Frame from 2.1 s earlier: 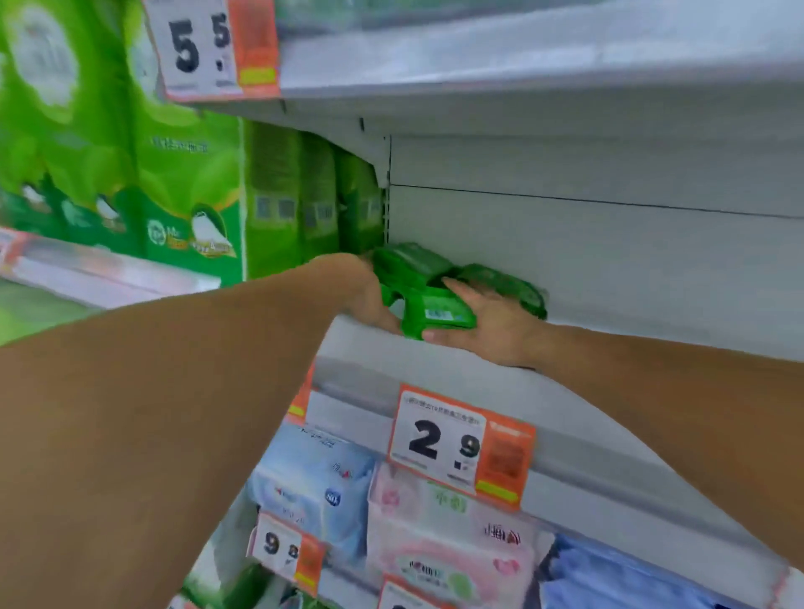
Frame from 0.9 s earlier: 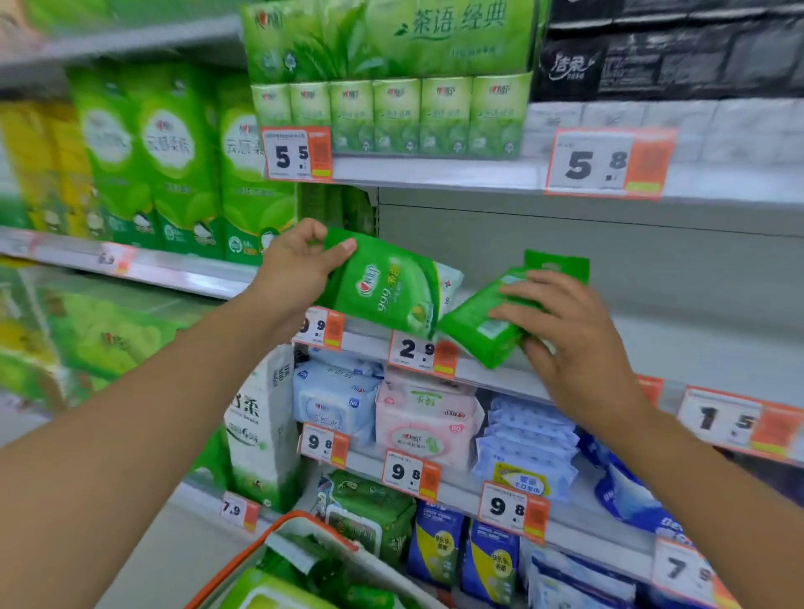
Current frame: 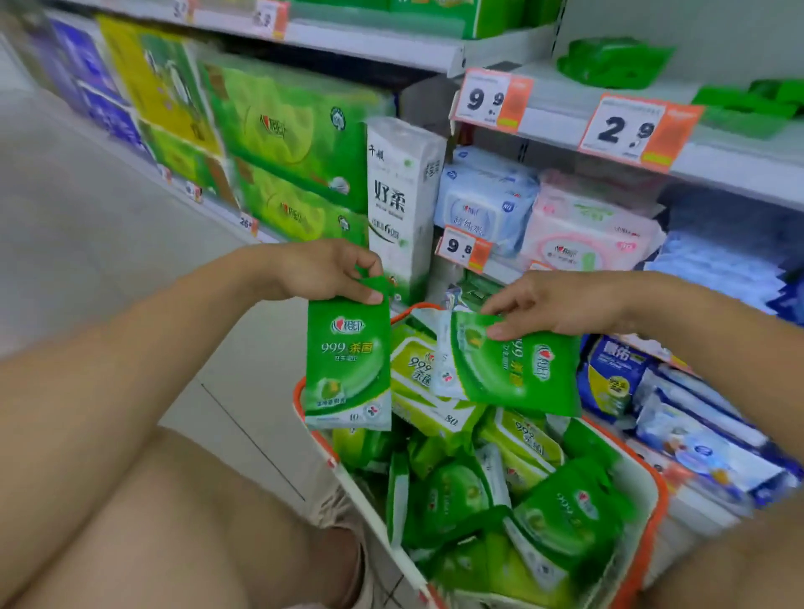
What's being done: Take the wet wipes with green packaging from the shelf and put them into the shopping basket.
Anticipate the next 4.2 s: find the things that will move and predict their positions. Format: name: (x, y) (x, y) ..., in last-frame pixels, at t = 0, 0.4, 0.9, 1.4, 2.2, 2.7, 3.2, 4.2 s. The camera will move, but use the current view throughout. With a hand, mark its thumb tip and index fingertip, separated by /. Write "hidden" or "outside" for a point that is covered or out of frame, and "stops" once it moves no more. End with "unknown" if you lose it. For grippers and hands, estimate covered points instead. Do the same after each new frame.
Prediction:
green wet wipes pack: (348, 358) (362, 433) (354, 422) stops
green wet wipes pack: (509, 364) (501, 431) (409, 459) stops
green wet wipes pack: (616, 55) (616, 55) (616, 55) (616, 55) (659, 54) (675, 55) outside (480, 431)
green wet wipes pack: (779, 92) (773, 87) (767, 83) (762, 79) (756, 67) (749, 78) outside (530, 436)
left hand: (383, 301)/(370, 295) (368, 369)/(363, 356) (368, 332)/(366, 311) (617, 49)/(593, 31) (652, 46)/(627, 63) (664, 57)/(653, 35) outside (480, 356)/(466, 358)
right hand: (489, 341)/(476, 342) (456, 405)/(457, 380) (399, 398)/(418, 396) (738, 94)/(749, 78) (743, 89)/(741, 92) (747, 88)/(746, 85) outside (547, 401)/(567, 386)

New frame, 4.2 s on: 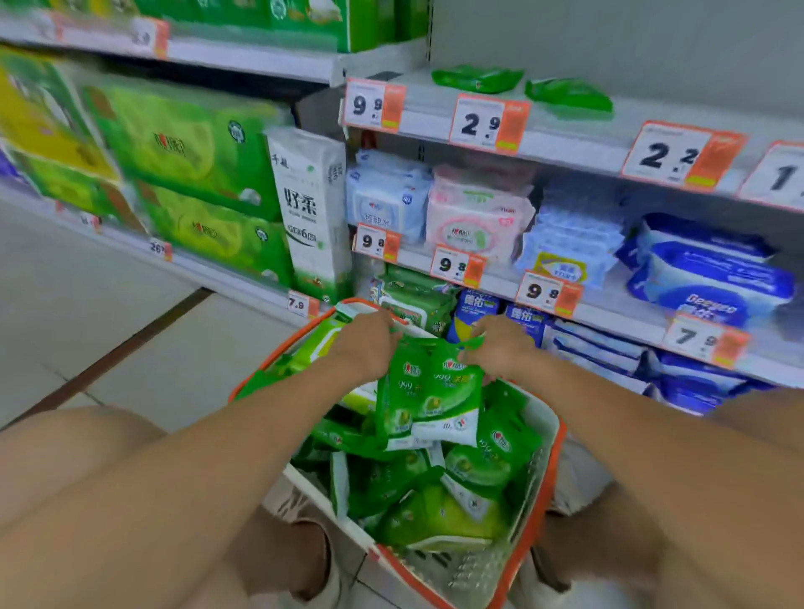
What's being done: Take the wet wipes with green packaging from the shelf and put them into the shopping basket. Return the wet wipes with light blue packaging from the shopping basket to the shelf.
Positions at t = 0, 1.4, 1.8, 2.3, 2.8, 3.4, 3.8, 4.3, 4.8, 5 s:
green wet wipes pack: (403, 396) hidden hidden (392, 436) (392, 436) (392, 436) (392, 436) (392, 436) hidden hidden
green wet wipes pack: (450, 394) hidden hidden (463, 417) (463, 417) (463, 417) (463, 417) (463, 417) (463, 417) hidden
green wet wipes pack: (477, 79) (493, 85) outside (389, 228) (446, 300) (464, 329) (456, 324) (546, 366) stops
green wet wipes pack: (568, 94) (569, 102) (626, 24) (524, 227) (546, 349) (505, 392) (509, 394) (515, 383) stops
left hand: (395, 332)/(384, 336) (464, 91)/(495, 57) outside (409, 205)/(423, 213) (463, 302)/(465, 282) (469, 358)/(453, 345) (466, 367)/(455, 378) (570, 339)/(567, 338) outside/(803, 374) outside
right hand: (457, 360)/(474, 346) (589, 126)/(581, 82) (645, 79)/outside (550, 267)/(522, 213) (522, 326)/(509, 304) (482, 371)/(481, 343) (499, 371)/(511, 374) (666, 335)/(661, 325) outside outside

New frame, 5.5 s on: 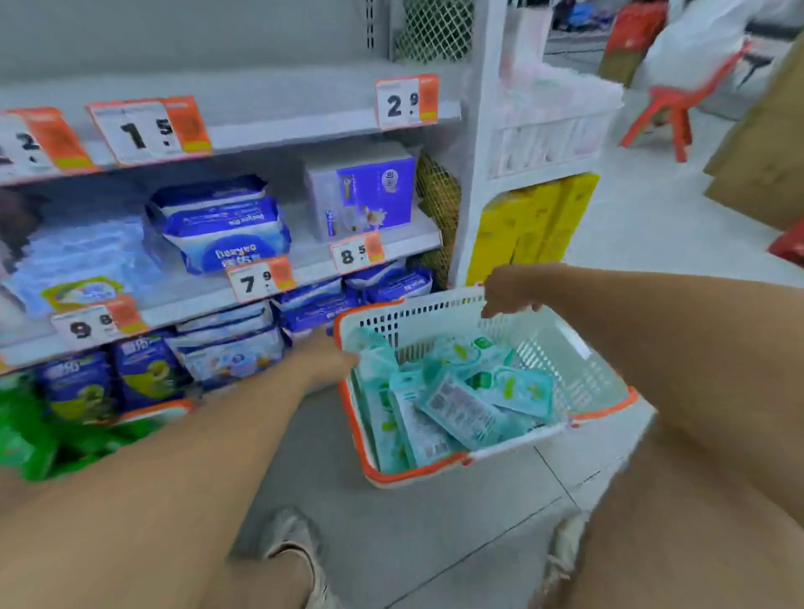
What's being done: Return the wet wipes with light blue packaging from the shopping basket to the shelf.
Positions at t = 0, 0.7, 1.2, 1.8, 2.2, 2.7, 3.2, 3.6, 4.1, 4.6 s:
white shopping basket with orange rim: (484, 383) (406, 401) (360, 421) (372, 416) stops
large light blue wipes pack: (513, 389) (513, 389) (513, 389) (513, 389) (371, 400) (440, 324) (345, 151) outside (336, 17) (315, 7)
slim light blue wipes pouch: (462, 412) (462, 412) (462, 412) (462, 412) (344, 442) (347, 426) hidden hidden hidden hidden
left hand: (363, 355)/(331, 346) (242, 412)/(222, 399) (283, 380)/(267, 348) (331, 428)/(307, 409) (338, 410)/(317, 395) (343, 297)/(328, 290) (321, 146)/(322, 140) outside (314, 77)/(295, 67) (315, 71)/(301, 70)
right hand: (486, 312)/(505, 309) (476, 342)/(493, 337) (383, 374)/(405, 336) (399, 390)/(424, 356) (370, 443)/(393, 419) (469, 323)/(471, 323) (407, 187)/(395, 163) outside (335, 57)/outside (334, 9)/outside

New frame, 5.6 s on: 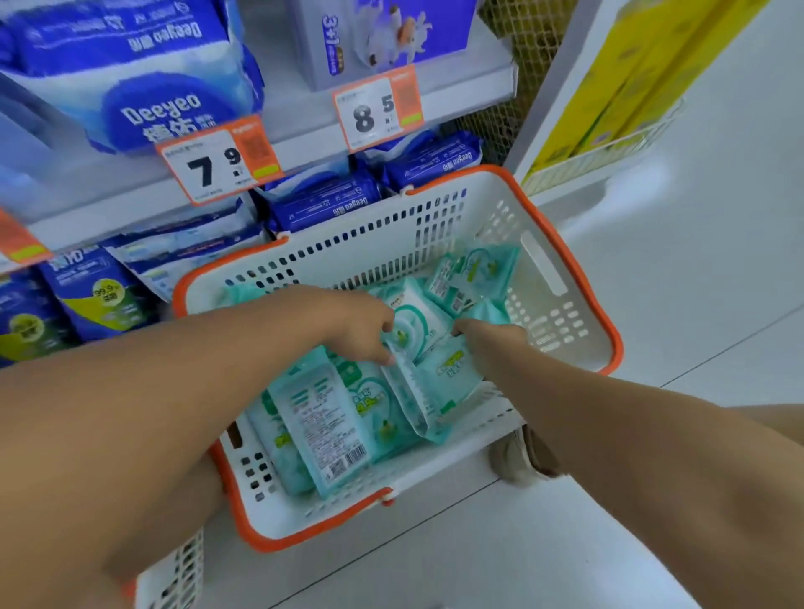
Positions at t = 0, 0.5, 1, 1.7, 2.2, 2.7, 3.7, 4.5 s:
large light blue wipes pack: (455, 358) (370, 36) outside outside outside hidden hidden hidden
slim light blue wipes pouch: (415, 392) (440, 369) stops
left hand: (399, 362)/(390, 329) outside/(406, 25) outside outside outside (400, 152)/(381, 165) (355, 298)/(337, 303) unknown
right hand: (449, 327)/(479, 336) outside outside outside outside (381, 136)/(408, 159) (427, 321)/(453, 281) unknown

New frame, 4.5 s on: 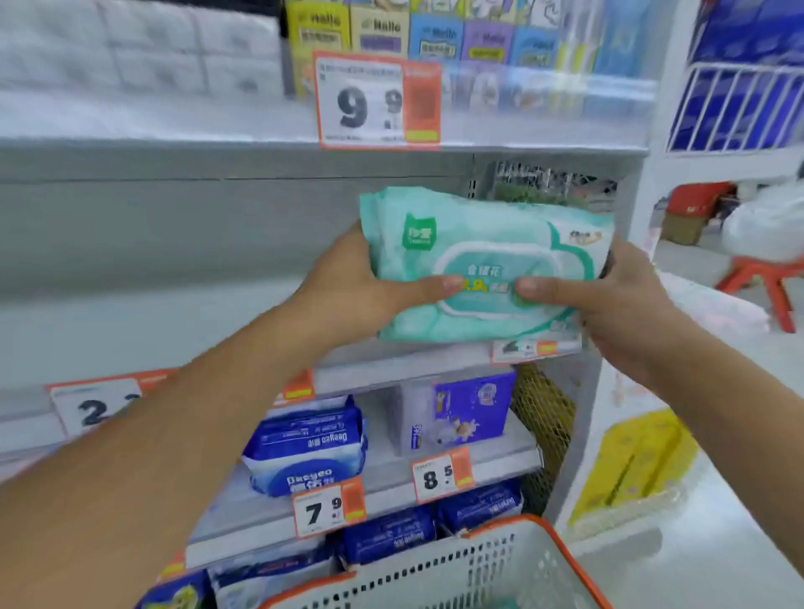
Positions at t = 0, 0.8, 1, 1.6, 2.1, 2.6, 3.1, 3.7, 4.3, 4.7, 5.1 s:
large light blue wipes pack: (487, 267) (472, 260) (468, 276) hidden hidden hidden hidden hidden hidden (472, 259) (472, 259)
small light blue lidded wipes pack: hidden hidden hidden outside outside outside outside outside outside (386, 450) (362, 357)
slim light blue wipes pouch: hidden hidden hidden hidden hidden hidden hidden outside outside (482, 447) (436, 402)
left hand: (458, 294)/(439, 248) (443, 272)/(416, 252) (444, 260)/(425, 275) outside outside outside outside outside outside (390, 438)/(402, 435) (365, 347)/(379, 337)
right hand: (522, 306)/(526, 245) (464, 269)/(473, 222) (468, 262)/(488, 227) outside outside outside outside outside outside (487, 427)/(468, 400) (456, 364)/(447, 347)

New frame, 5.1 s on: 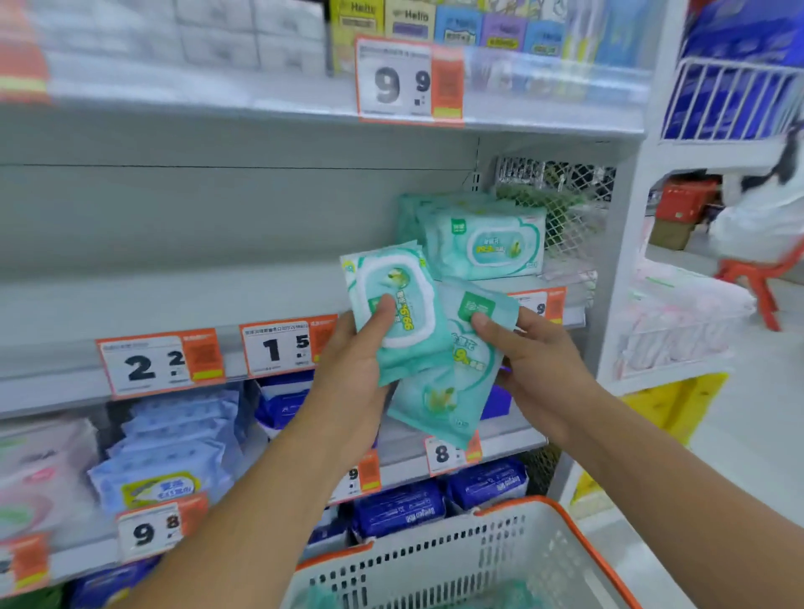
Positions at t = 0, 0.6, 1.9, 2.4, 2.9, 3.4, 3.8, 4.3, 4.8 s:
small light blue lidded wipes pack: (396, 309) (305, 258) (308, 271) (321, 235) (327, 235) (327, 235) hidden hidden hidden
slim light blue wipes pouch: (455, 364) (376, 225) (383, 203) (383, 203) (383, 203) (383, 203) hidden hidden hidden
left hand: (398, 299)/(407, 296) (318, 279)/(286, 256) (295, 269)/(284, 264) (294, 299)/(297, 310) (298, 269)/(301, 280) (422, 512)/(414, 505) outside outside outside
right hand: (477, 322)/(467, 309) (376, 227)/(372, 182) (323, 282)/(295, 256) (333, 233)/(321, 213) (349, 246)/(344, 222) (452, 491)/(456, 497) outside outside outside

